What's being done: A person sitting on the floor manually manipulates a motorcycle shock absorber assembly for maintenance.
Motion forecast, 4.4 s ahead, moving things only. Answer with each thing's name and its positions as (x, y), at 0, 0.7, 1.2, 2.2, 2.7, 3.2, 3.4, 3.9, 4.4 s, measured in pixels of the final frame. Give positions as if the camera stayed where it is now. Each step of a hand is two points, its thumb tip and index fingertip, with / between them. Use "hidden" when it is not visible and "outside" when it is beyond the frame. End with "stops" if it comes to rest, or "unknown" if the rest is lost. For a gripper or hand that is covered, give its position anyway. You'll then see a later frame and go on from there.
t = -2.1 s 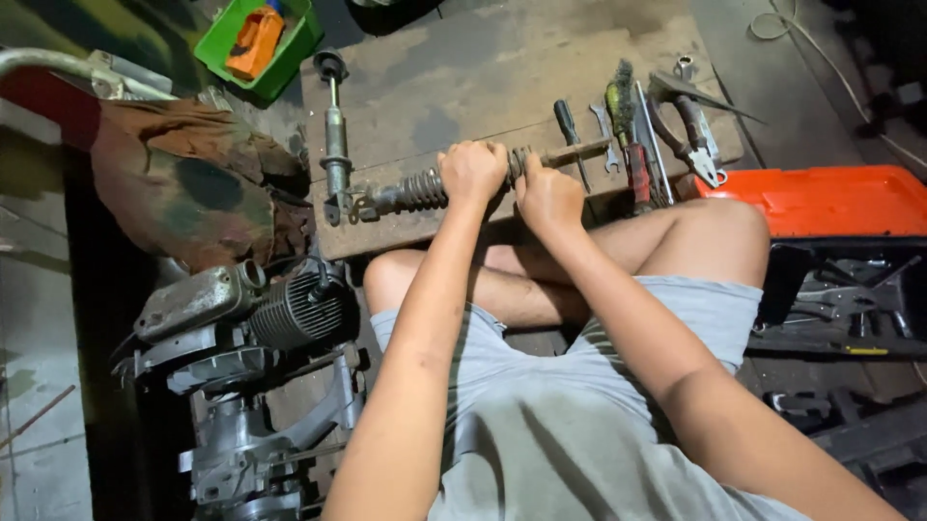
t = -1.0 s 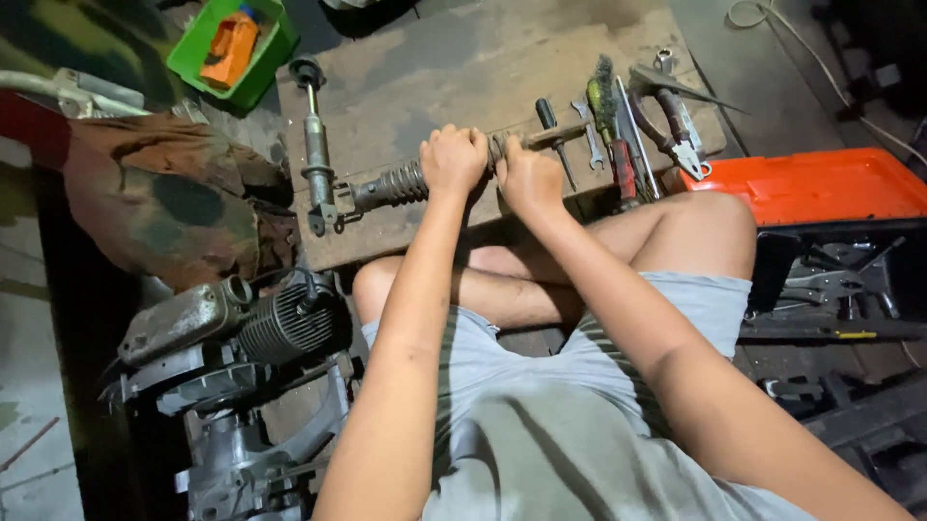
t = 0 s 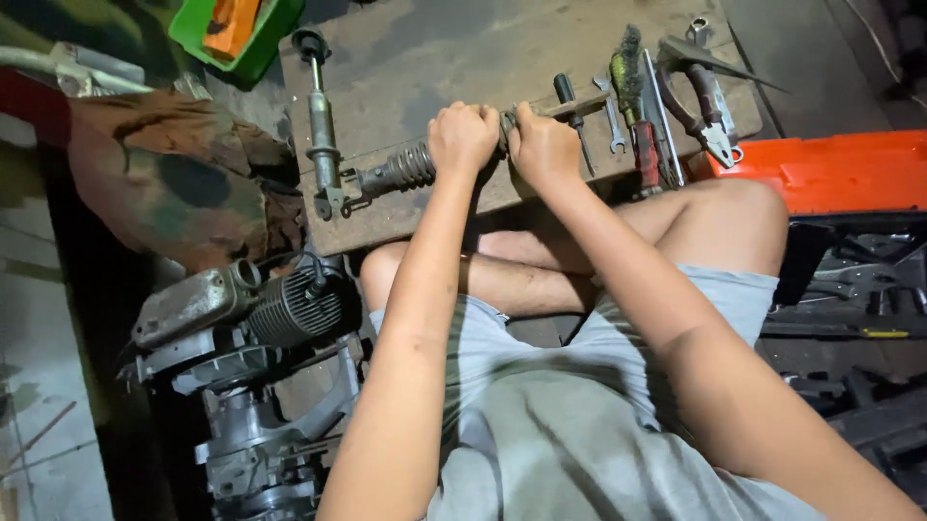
right hand: (519, 130)/(526, 122) (518, 152)/(524, 145) (517, 145)/(524, 141) (512, 125)/(517, 120) (513, 130)/(519, 119) (514, 136)/(519, 126) (519, 145)/(524, 139) (515, 141)/(521, 134) (504, 113)/(512, 101)

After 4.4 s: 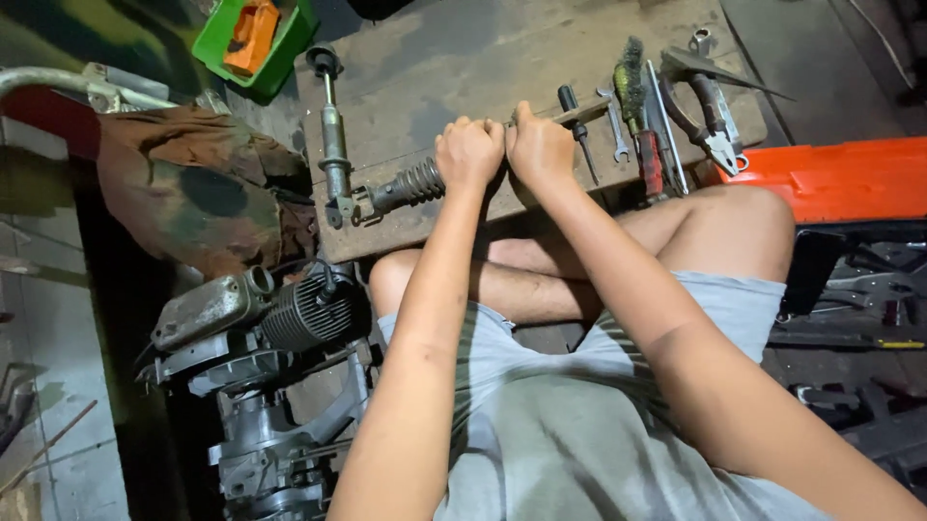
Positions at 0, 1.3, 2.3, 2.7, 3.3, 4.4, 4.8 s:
right hand: (515, 126)/(523, 114) (528, 155)/(533, 148) (521, 152)/(529, 147) (523, 167)/(533, 163) (527, 168)/(534, 162) (524, 151)/(531, 145) (526, 150)/(532, 144)

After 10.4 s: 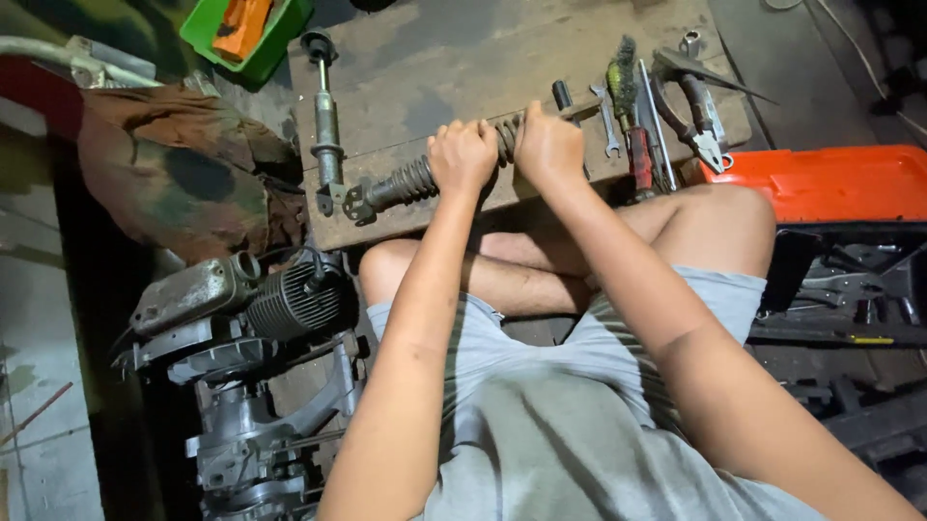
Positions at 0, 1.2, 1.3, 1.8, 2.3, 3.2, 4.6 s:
right hand: (527, 124)/(535, 116) (520, 126)/(530, 125) (516, 138)/(530, 130) (526, 144)/(531, 137) (524, 145)/(532, 142) (528, 129)/(534, 122) (525, 140)/(531, 126)

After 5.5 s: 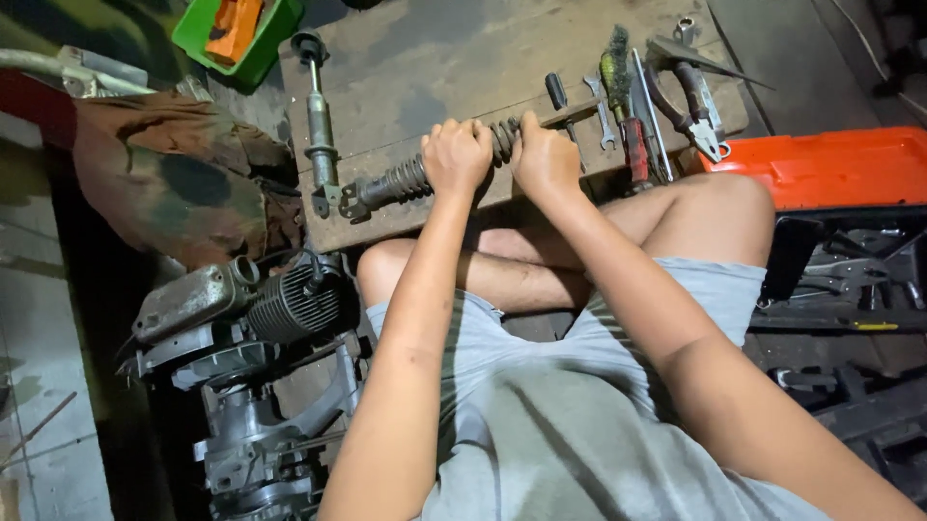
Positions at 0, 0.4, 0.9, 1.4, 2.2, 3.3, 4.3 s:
right hand: (520, 136)/(528, 132) (532, 138)/(540, 140) (531, 142)/(541, 143) (523, 159)/(529, 149) (518, 146)/(529, 150) (518, 150)/(528, 155) (515, 157)/(520, 158)

